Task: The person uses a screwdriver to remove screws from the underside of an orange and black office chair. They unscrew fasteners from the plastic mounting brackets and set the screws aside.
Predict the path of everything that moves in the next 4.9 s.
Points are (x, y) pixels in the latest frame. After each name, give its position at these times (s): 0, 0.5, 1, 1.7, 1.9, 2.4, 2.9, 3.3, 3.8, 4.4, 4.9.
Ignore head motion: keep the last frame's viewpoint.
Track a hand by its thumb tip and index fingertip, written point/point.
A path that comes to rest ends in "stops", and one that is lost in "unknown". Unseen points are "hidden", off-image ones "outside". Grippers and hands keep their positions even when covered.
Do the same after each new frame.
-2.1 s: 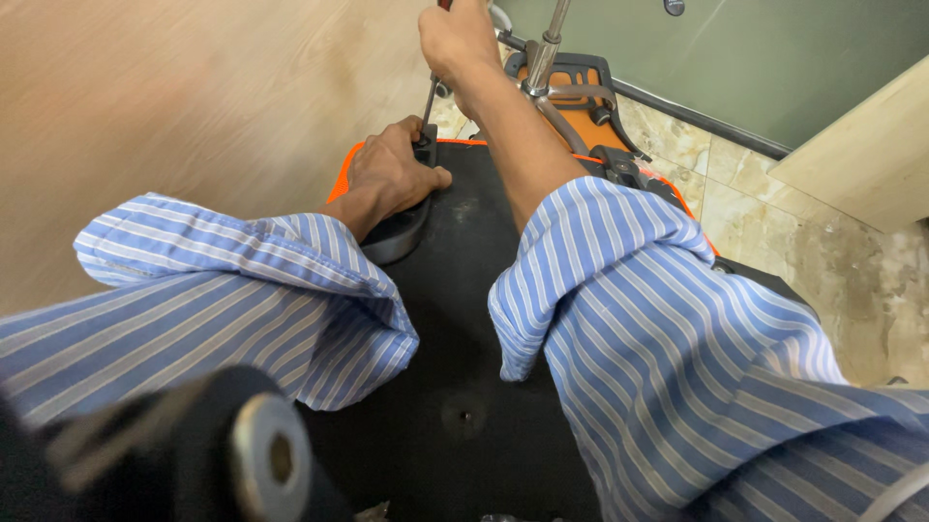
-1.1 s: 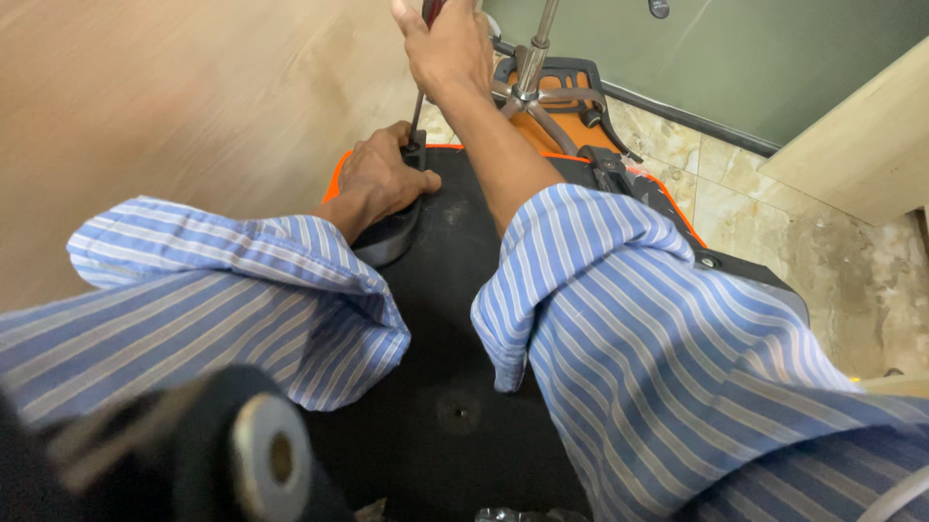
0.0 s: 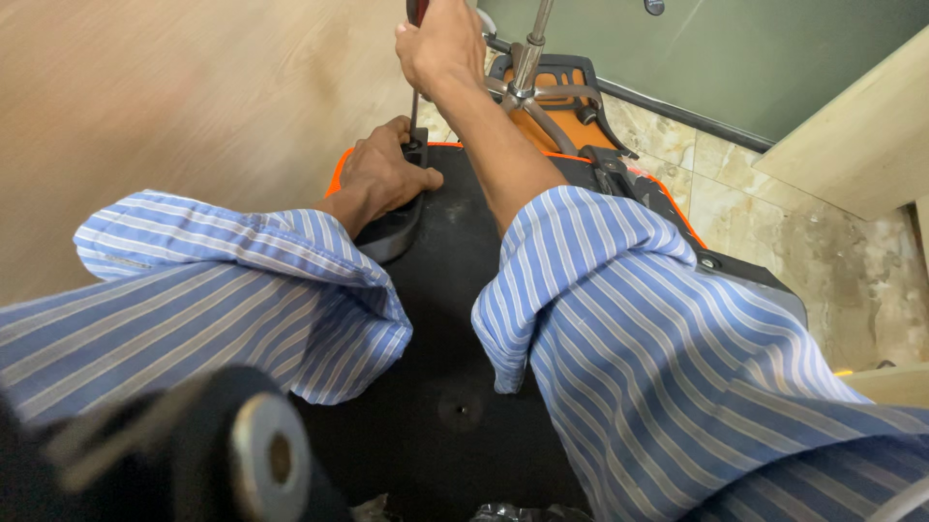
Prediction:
red and black screwdriver: (417, 58) (423, 61) (429, 67) (430, 64) (438, 68) (419, 66) (435, 53) (440, 53) (445, 56) (448, 68) (436, 62)
left hand: (437, 184)/(413, 144) (441, 186)/(416, 146) (441, 186)/(417, 146) (433, 183)/(412, 137) (435, 185)/(395, 125) (436, 179)/(403, 117) (436, 184)/(419, 148) (439, 183)/(421, 137) (438, 178)/(419, 124) (440, 179)/(418, 123) (440, 177)/(417, 133)
right hand: (403, 27)/(431, 11) (394, 9)/(429, 8) (426, 39)/(435, 40) (424, 33)/(443, 40) (435, 30)/(443, 49) (409, 40)/(428, 38) (415, 31)/outside (429, 15)/outside (434, 36)/outside (427, 27)/(501, 12) (433, 18)/outside

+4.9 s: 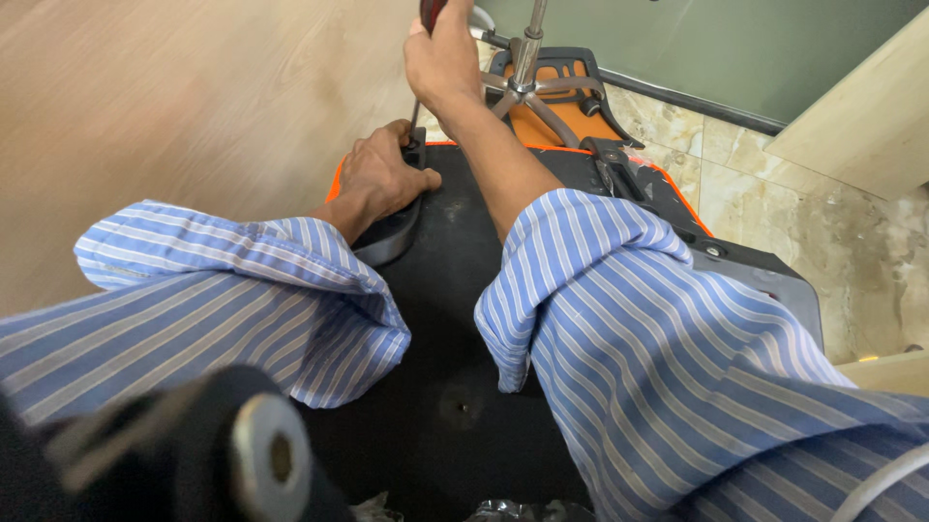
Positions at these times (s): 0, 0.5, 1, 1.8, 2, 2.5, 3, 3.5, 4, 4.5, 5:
left hand: (434, 182)/(409, 139) (430, 180)/(418, 141) (431, 183)/(411, 145) (425, 183)/(405, 139) (429, 184)/(400, 132) (431, 185)/(394, 117) (432, 188)/(402, 129) (432, 190)/(407, 139) stops
right hand: (418, 24)/outside (439, 32)/(489, 13) (418, 39)/(459, 3) (430, 49)/(472, 5) (420, 39)/(453, 5) (407, 27)/(442, 7) (419, 39)/(434, 41) (398, 18)/(440, 10) (409, 39)/(436, 37) (418, 21)/(479, 10) (407, 32)/outside

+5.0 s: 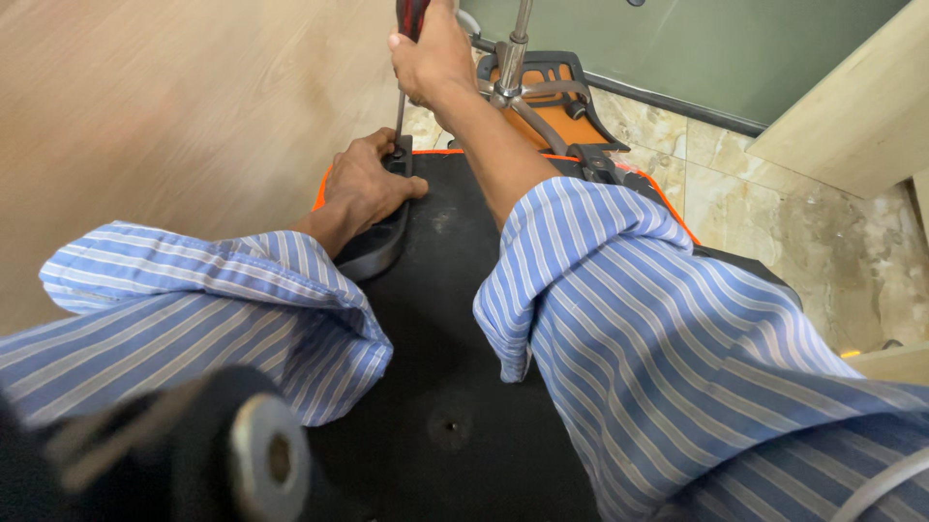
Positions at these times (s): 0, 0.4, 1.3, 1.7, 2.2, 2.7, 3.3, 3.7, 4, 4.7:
red and black screwdriver: (405, 67) (407, 67) (412, 66) (398, 62) (383, 54) (382, 57) (372, 55) (385, 59) (380, 51) (369, 51)
left hand: (420, 192)/(394, 144) (422, 192)/(390, 138) (390, 143)/(386, 134) (398, 130)/(402, 125) (384, 143)/(385, 139) (395, 145)/(386, 140) (390, 141)/(384, 129) (390, 144)/(390, 142) (383, 139)/(385, 142) (384, 136)/(383, 132)
right hand: (391, 33)/outside (372, 8)/outside (388, 20)/outside (382, 34)/(434, 6) (369, 39)/(416, 8) (345, 25)/(394, 6) (358, 29)/(382, 21) (357, 39)/(405, 29) (366, 32)/(390, 31) (342, 12)/(369, 48)

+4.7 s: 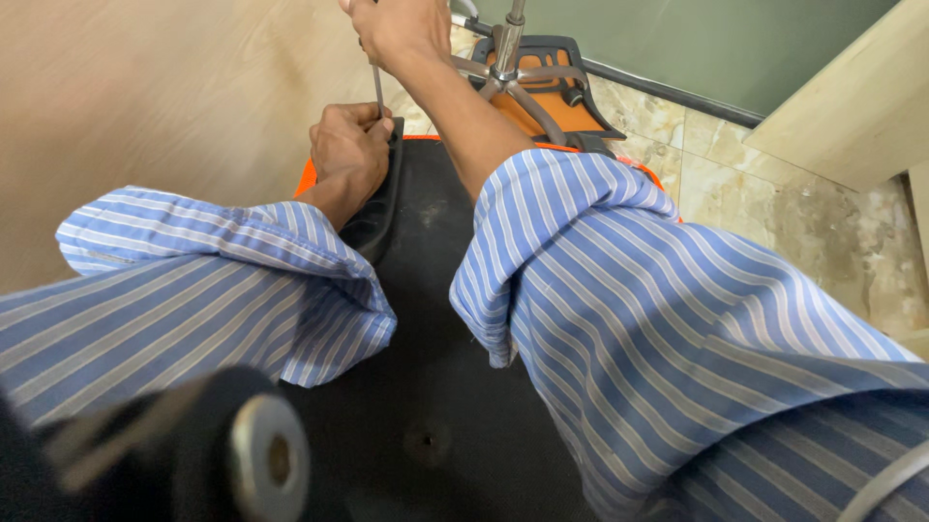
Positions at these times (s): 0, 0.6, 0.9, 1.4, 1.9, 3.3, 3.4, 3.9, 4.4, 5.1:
red and black screwdriver: (372, 35) (373, 35) (375, 35) (379, 45) hidden (377, 46) (377, 46) (372, 46) (388, 49) (359, 44)
right hand: outside/(372, 32) outside/(375, 26) (365, 7)/(376, 33) (364, 17)/(392, 43) unknown

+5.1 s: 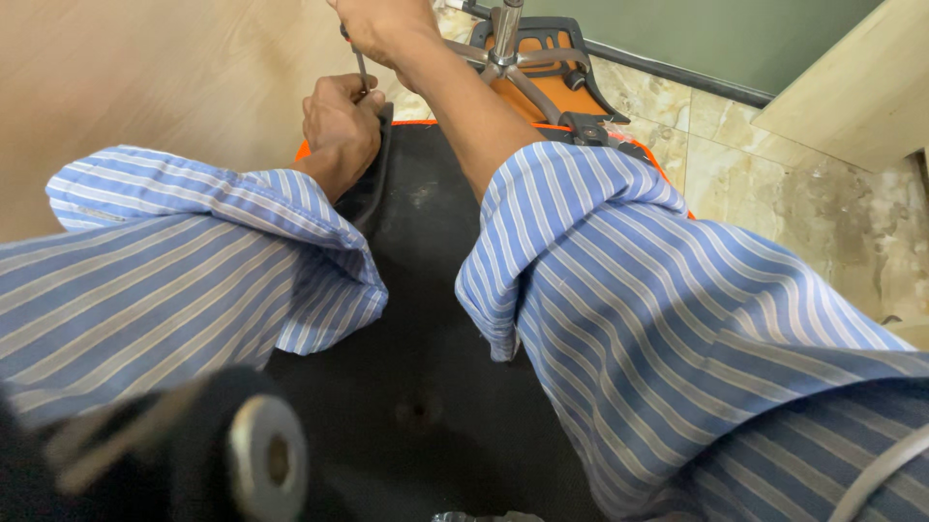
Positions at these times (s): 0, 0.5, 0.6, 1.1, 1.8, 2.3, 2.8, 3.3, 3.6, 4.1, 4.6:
red and black screwdriver: (351, 26) (363, 27) (365, 27) (365, 28) (361, 32) (368, 23) (357, 22) (371, 30) (364, 24) (366, 32) (361, 35)

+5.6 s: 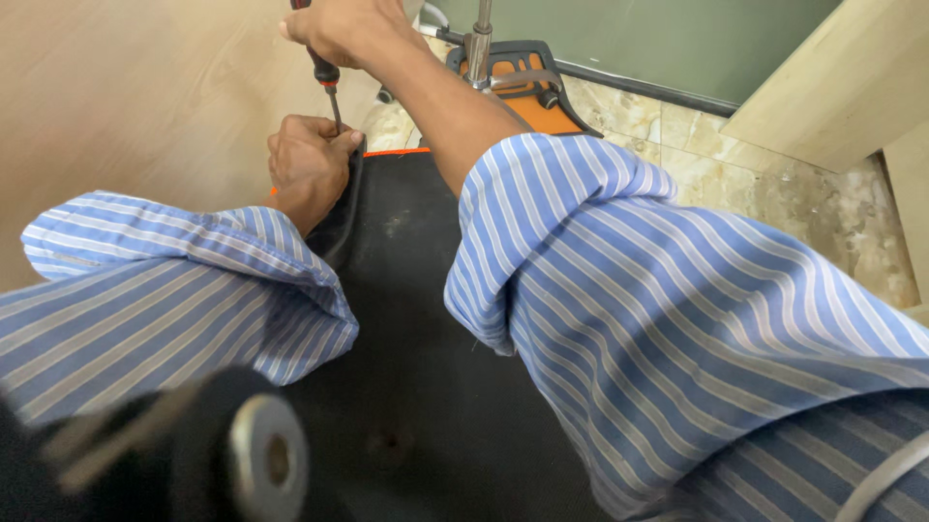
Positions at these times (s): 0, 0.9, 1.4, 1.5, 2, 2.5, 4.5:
red and black screwdriver: (325, 67) (331, 52) (342, 59) (334, 56) (326, 54) (324, 57) hidden
left hand: (359, 135)/(350, 139) (361, 136)/(343, 141) (360, 138)/(340, 140) (358, 138)/(341, 140) (356, 133)/(346, 135) (362, 136)/(344, 142) (333, 148)/(330, 128)
right hand: (292, 25)/(327, 49) (310, 7)/outside outside/(343, 13) (293, 2)/(339, 5) (335, 48)/outside outside/(304, 2) unknown

